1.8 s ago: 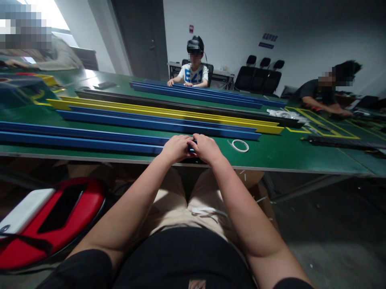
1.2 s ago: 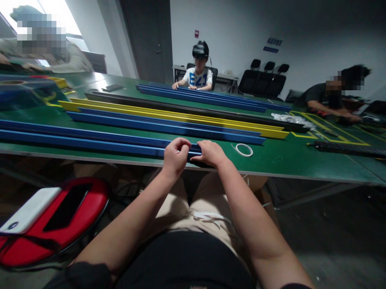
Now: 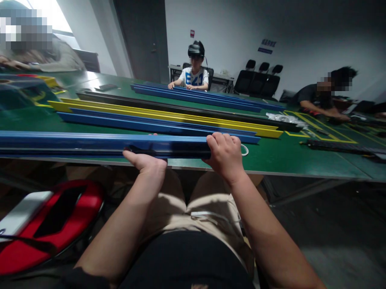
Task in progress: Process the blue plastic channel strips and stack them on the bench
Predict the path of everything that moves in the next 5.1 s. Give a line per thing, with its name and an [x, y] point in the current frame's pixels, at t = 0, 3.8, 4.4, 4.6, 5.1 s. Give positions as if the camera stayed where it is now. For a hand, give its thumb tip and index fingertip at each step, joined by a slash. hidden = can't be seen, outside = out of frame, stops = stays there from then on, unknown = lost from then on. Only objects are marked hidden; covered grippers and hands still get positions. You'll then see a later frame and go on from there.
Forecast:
blue plastic channel strip: [112, 145] [295, 124] [261, 156] [259, 159] [249, 161]
left hand: [152, 132]/[166, 129] [212, 134]/[201, 130] [194, 151]/[185, 148] [193, 152]/[185, 150] [192, 154]/[187, 153]
right hand: [206, 154]/[207, 139] outside [279, 150]/[300, 166] [272, 155]/[300, 166] [269, 153]/[287, 155]

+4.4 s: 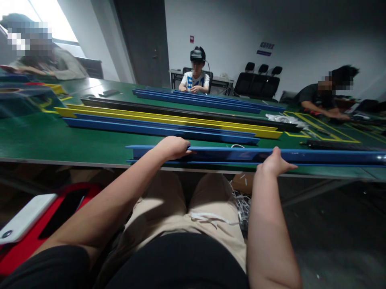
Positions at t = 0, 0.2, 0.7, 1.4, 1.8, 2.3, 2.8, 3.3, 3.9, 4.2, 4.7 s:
blue plastic channel strip: [259, 157] [257, 160] [248, 162] [248, 161] [249, 161] [249, 161] [249, 161] [249, 160] [250, 161] [249, 160] [261, 159]
thin white tape roll: [238, 147] [238, 147] [238, 147] [237, 147] [229, 145] stops
left hand: [193, 153]/[185, 150] [192, 154]/[184, 153] [192, 156]/[186, 155] [195, 154]/[188, 152] [196, 153]/[188, 152] [196, 153]/[188, 151] [195, 153]/[189, 151] [195, 153]/[189, 151] [195, 152]/[189, 151] [190, 148]/[186, 148] [174, 161]/[176, 147]
right hand: [277, 151]/[299, 166] [271, 156]/[299, 167] [267, 154]/[286, 155] [234, 148]/[234, 155] [229, 148]/[228, 153] [227, 149]/[229, 157] [226, 149]/[227, 155] [227, 149]/[228, 154] [220, 151]/[221, 153] [222, 149]/[222, 155] [242, 148]/[242, 152]

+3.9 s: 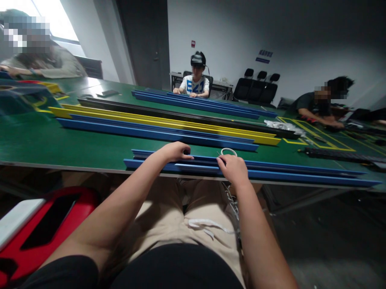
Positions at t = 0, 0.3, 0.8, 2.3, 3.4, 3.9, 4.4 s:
blue plastic channel strip: [250, 169] [248, 168] [260, 167] [282, 169] [286, 171] stops
left hand: [194, 158]/[188, 156] [189, 154]/[185, 153] [172, 167]/[174, 152] [191, 168]/[186, 161] [191, 167]/[189, 161] stops
right hand: [219, 158]/[220, 159] [221, 156]/[221, 161] [241, 155]/[241, 159] [228, 158]/[225, 157] [226, 160]/[224, 160] stops

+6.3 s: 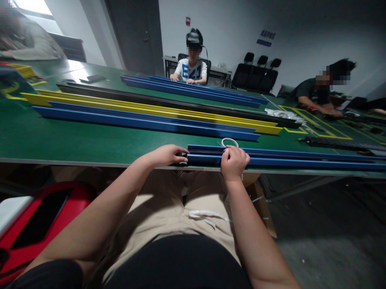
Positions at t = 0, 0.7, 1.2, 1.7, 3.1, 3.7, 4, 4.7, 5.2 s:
blue plastic channel strip: [289, 159] [290, 159] [291, 159] [292, 160] [298, 163] [298, 163] [300, 163] [302, 164] [299, 162]
white tape backing strip: hidden hidden hidden [192, 153] hidden [189, 153] [197, 150] [227, 152] [234, 156]
left hand: [188, 160]/[189, 154] [189, 161]/[189, 154] [188, 163]/[190, 152] [182, 160]/[187, 159] [186, 156]/[190, 154] [186, 154]/[189, 153] [191, 149]/[192, 150] [225, 158]/[219, 146] [225, 162]/[218, 150]
right hand: [227, 151]/[225, 151] [228, 151]/[225, 150] [228, 151]/[225, 151] [227, 151]/[224, 150] [227, 151]/[225, 151] [228, 152]/[224, 150] [227, 151]/[224, 149] [234, 145]/[228, 145] [232, 161]/[233, 154]

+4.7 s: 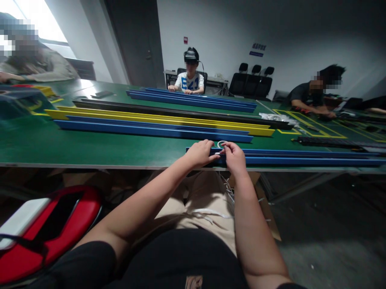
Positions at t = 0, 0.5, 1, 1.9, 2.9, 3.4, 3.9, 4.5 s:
blue plastic channel strip: [285, 158] [284, 157] [258, 158] [254, 158] [210, 156] [211, 157] [184, 156] [181, 156]
white tape backing strip: [220, 152] [228, 156] [227, 147] [233, 157] [228, 154] [225, 158] [226, 155] [227, 154]
left hand: [219, 157]/[213, 147] [220, 161]/[213, 151] [182, 160]/[180, 146] [228, 160]/[219, 150] [189, 161]/[185, 148] [222, 163]/[211, 154] [187, 163]/[183, 148] [202, 164]/[198, 147]
right hand: [226, 145]/[221, 145] [227, 160]/[228, 154] [236, 143]/[233, 152] [230, 162]/[231, 158] [232, 141]/[233, 148] [220, 160]/[221, 154] [228, 157]/[226, 159] [220, 152]/[225, 153]

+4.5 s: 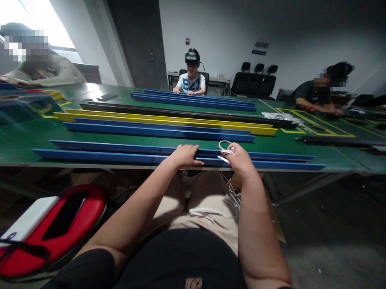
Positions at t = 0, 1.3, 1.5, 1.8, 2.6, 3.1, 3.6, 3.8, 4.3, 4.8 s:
blue plastic channel strip: [183, 156] [151, 154] [151, 154] [150, 154] [120, 153] [116, 152] [116, 152] [116, 152] [102, 154] [100, 153]
white tape backing strip: [228, 153] [243, 147] [231, 152] [228, 157] [239, 151] [227, 157] [241, 150] [242, 150] [229, 160] [229, 161]
left hand: [203, 164]/[199, 147] [188, 163]/[186, 147] [202, 165]/[199, 150] [222, 165]/[214, 154] [180, 163]/[178, 146] [197, 163]/[193, 149] [227, 165]/[215, 153] [226, 165]/[215, 154] [191, 164]/[186, 149] [189, 163]/[185, 149]
right hand: [221, 151]/[226, 153] [235, 141]/[241, 149] [226, 153]/[230, 154] [228, 160]/[228, 161] [233, 150]/[234, 155] [227, 160]/[229, 163] [234, 149]/[233, 151] [234, 148]/[236, 153] [228, 162]/[228, 164] [226, 166]/[226, 168]

